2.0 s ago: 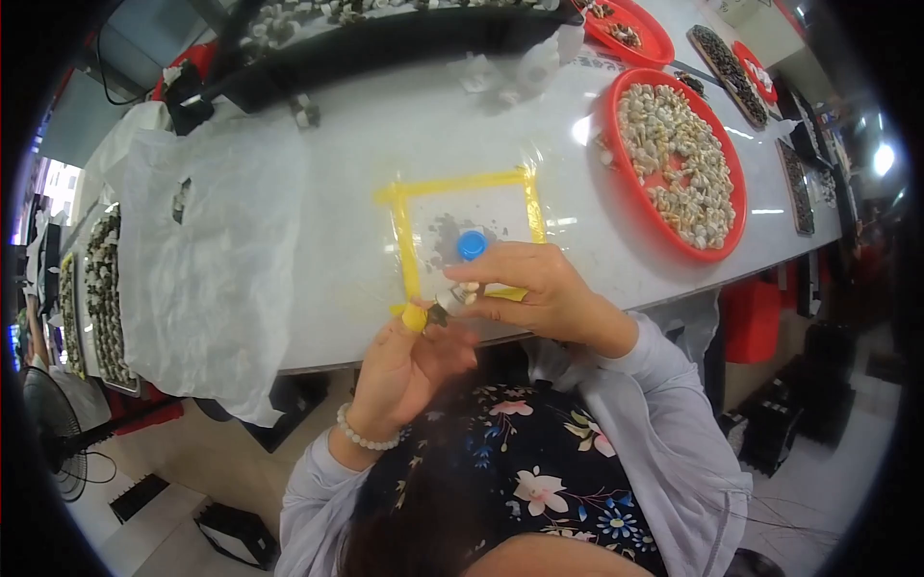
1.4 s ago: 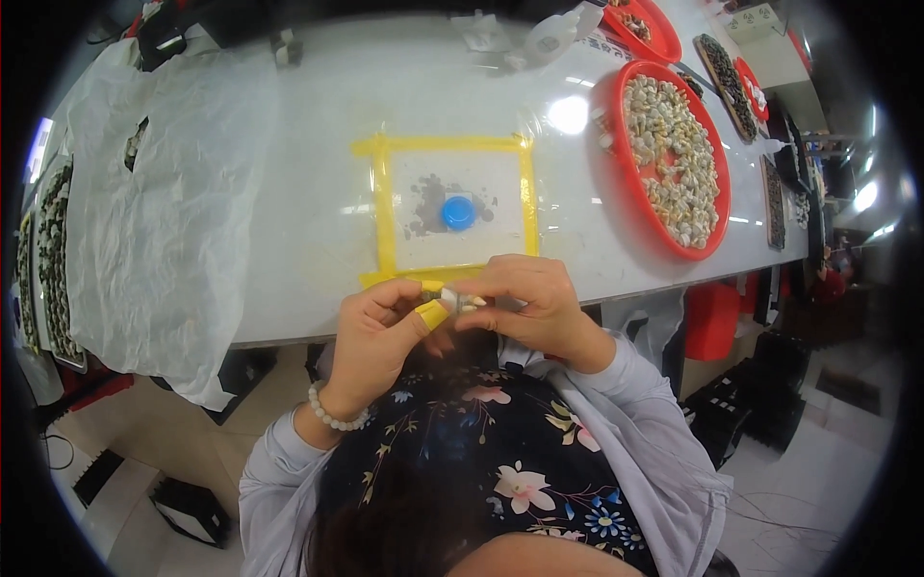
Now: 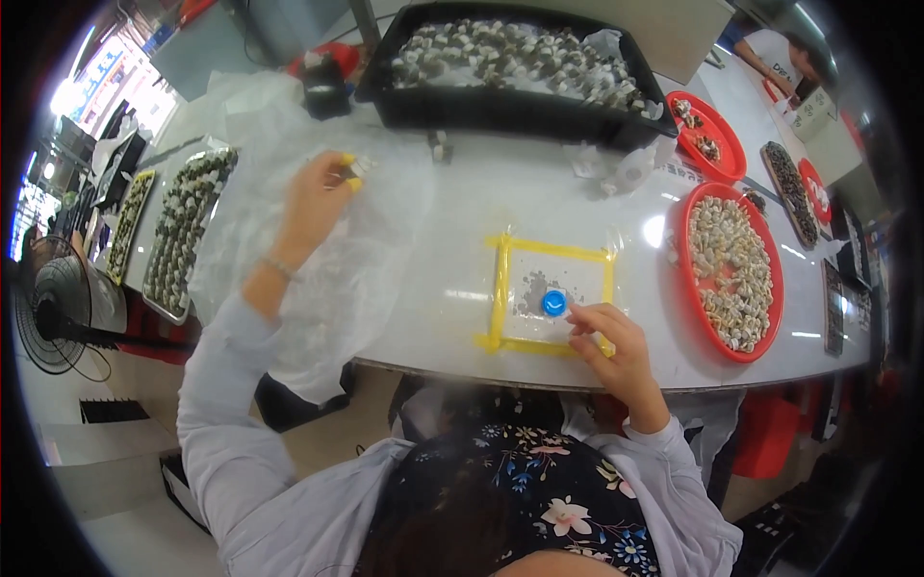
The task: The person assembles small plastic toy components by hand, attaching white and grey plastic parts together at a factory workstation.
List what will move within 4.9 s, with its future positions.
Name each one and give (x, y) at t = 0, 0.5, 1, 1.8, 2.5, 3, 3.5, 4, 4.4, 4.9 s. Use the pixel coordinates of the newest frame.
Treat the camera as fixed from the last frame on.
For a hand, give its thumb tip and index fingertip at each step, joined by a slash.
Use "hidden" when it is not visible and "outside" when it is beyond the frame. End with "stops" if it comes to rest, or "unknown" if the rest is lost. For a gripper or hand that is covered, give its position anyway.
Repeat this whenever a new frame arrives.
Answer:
grey and white toy body: (349, 170) (340, 140) (351, 139) stops
small white toy part: (362, 164) hidden hidden (362, 131) stops
grey and white toy body: (440, 151) (440, 151) (440, 151) (455, 165) (469, 179) (466, 269) (504, 288) stops
small white toy part: hidden hidden hidden hidden hidden (674, 243) (588, 301) (586, 306) (595, 308) (560, 309)
left hand: (353, 183)/(350, 162) (344, 150)/(340, 134) (343, 147)/(344, 131) (445, 163)/(451, 144) (466, 192)/(480, 166) (456, 273)/(459, 252) (485, 280)/(497, 270) (495, 294)/(509, 271) stops
right hand: (579, 340)/(574, 308) (587, 338)/(585, 309) (584, 340)/(581, 311) (602, 332)/(601, 303) (696, 242)/(693, 226) (677, 259)/(676, 229) (597, 315)/(592, 289) (589, 317)/(586, 295) (593, 321)/(599, 299) (565, 324)/(564, 304)

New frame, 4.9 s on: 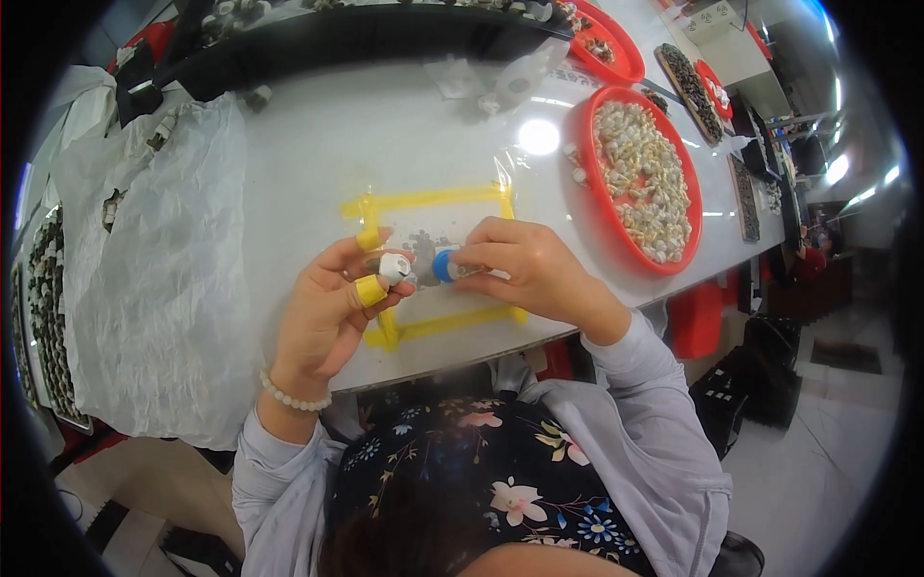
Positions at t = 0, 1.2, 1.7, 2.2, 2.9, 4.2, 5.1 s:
grey and white toy body: (391, 268) (407, 273) (413, 276) (411, 274) (146, 202) (183, 162) (173, 163)
small white toy part: (459, 268) (462, 262) (444, 269) (429, 269) (155, 185) hidden (179, 146)
grey and white toy body: (258, 98) (258, 98) (258, 98) (258, 98) (258, 98) (258, 98) (337, 221)
left hand: (377, 279)/(386, 245) (387, 287)/(393, 256) (399, 290)/(402, 263) (400, 286)/(399, 268) (148, 213)/(136, 192) (193, 167)/(176, 138) (313, 213)/(326, 192)
right hand: (469, 285)/(462, 263) (471, 278)/(462, 250) (453, 286)/(440, 252) (437, 283)/(423, 256) (479, 250)/(460, 215) (524, 219)/(517, 188) (607, 146)/(605, 147)

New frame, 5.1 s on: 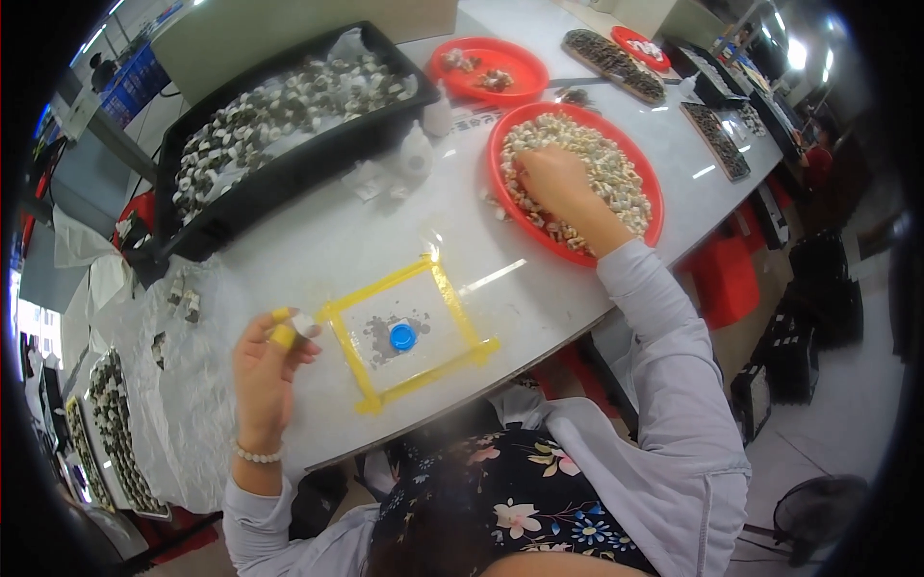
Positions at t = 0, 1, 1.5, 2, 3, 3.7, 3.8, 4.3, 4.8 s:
grey and white toy body: (302, 330) (337, 340) (354, 346) (363, 348) (364, 347) (131, 341) (125, 339) (130, 341) (138, 345)
small white toy part: hidden hidden hidden (402, 317) (376, 339) hidden hidden hidden (138, 333)
left hand: (286, 329)/(293, 311) (329, 348)/(333, 327) (345, 355)/(349, 333) (356, 359)/(357, 337) (363, 355)/(363, 344) (138, 344)/(126, 337) (132, 340)/(121, 334) (137, 339)/(129, 337) (146, 343)/(134, 342)
right hand: (528, 169)/(528, 170) (419, 344)/(409, 330) (418, 348)/(410, 334) (406, 322)/(396, 312) (383, 345)/(373, 329) (414, 296)/(391, 281) (413, 290)/(392, 276) (414, 283)/(396, 270) (418, 283)/(401, 266)

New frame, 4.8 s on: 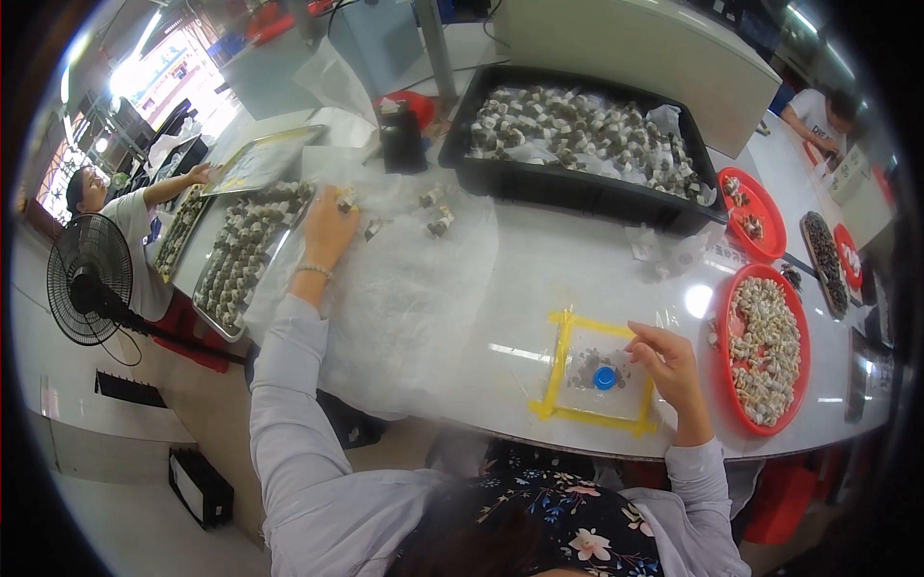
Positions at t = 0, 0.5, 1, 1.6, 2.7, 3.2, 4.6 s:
handful of grey and white parts: hidden hidden hidden hidden (570, 146) (578, 149) (581, 233)
left hand: (352, 208)/(340, 198) (333, 564)/(316, 536) outside (541, 464)/(556, 475) (577, 161)/(569, 117) (590, 157)/(586, 116) (590, 255)/(598, 205)
right hand: (637, 348)/(632, 327) (650, 348)/(646, 327) (642, 337)/(636, 315) (607, 196)/(606, 161) (577, 115)/(589, 122) (590, 112)/(589, 122) (599, 189)/(585, 205)

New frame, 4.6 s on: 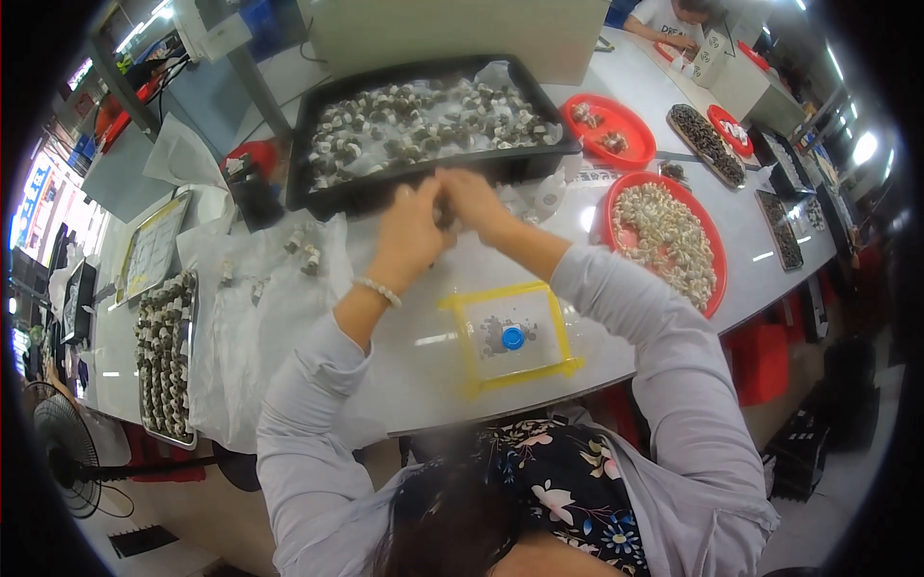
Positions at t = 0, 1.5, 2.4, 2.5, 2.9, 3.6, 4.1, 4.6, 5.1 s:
handful of grey and white parts: (443, 213) (430, 254) stops
handful of grey and white parts: hidden (383, 108) (386, 117) (389, 115) (386, 101) (423, 228) (423, 236) stops
left hand: (452, 235)/(442, 187) (375, 129)/(361, 98) (381, 135)/(379, 104) (384, 132)/(384, 103) (383, 108)/(378, 92) (422, 252)/(419, 214) (415, 163)/(409, 136) (446, 156)/(438, 128) (462, 149)/(448, 131)
right hand: (440, 171)/(433, 190) (385, 130)/(406, 96) (383, 139)/(389, 103) (386, 136)/(392, 99) (378, 120)/(384, 87) (434, 257)/(422, 201) (503, 127)/(491, 112) (500, 136)/(490, 116) (485, 158)/(493, 122)

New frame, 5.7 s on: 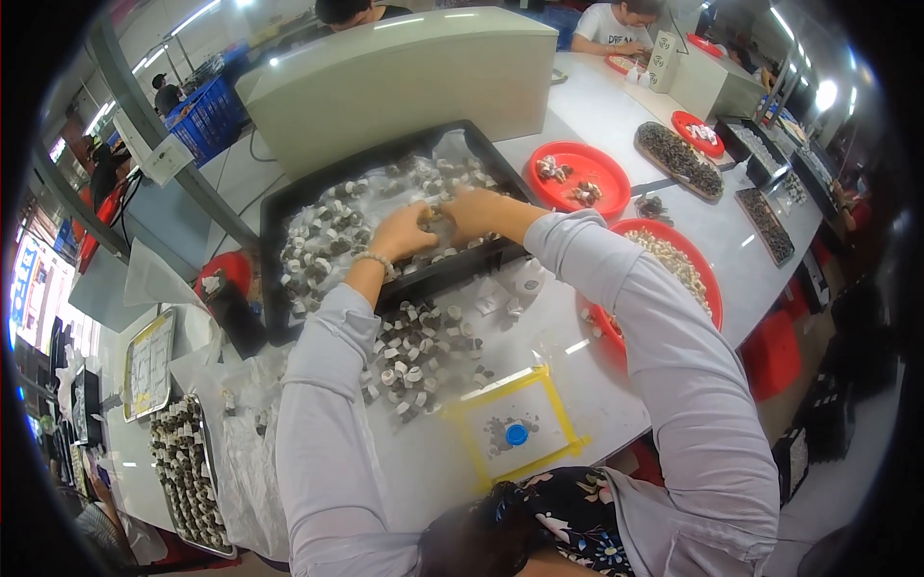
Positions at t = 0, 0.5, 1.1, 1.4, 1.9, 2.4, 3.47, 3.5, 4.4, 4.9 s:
handful of grey and white parts: (436, 224) (393, 227) (429, 330) stops
handful of grey and white parts: hidden (459, 221) (457, 210) (441, 199) (403, 337) (388, 347) stops
handful of grey and white parts: hidden hidden hidden (396, 252) (407, 249) (380, 233) hidden hidden hidden hidden
thin white liner sheet: (393, 199) (393, 199) (393, 199) (393, 199) (393, 199) (393, 199) (388, 235) (390, 236) (380, 215) (380, 201)
left hand: (434, 240)/(427, 215) (411, 250)/(406, 222) (391, 290)/(378, 255) (391, 270)/(396, 239) (403, 267)/(410, 240) (390, 256)/(391, 230) (311, 217)/(311, 207) (310, 216)/(310, 205) (284, 220)/(289, 212) (280, 207)/(282, 204)
right hand: (460, 247)/(451, 217) (473, 243)/(451, 215) (469, 233)/(455, 218) (452, 220)/(442, 208) (426, 358)/(407, 344) (437, 200)/(433, 186) (443, 160)/(438, 155) (442, 158)/(436, 152) (476, 130)/(475, 131) (450, 103)/(453, 111)

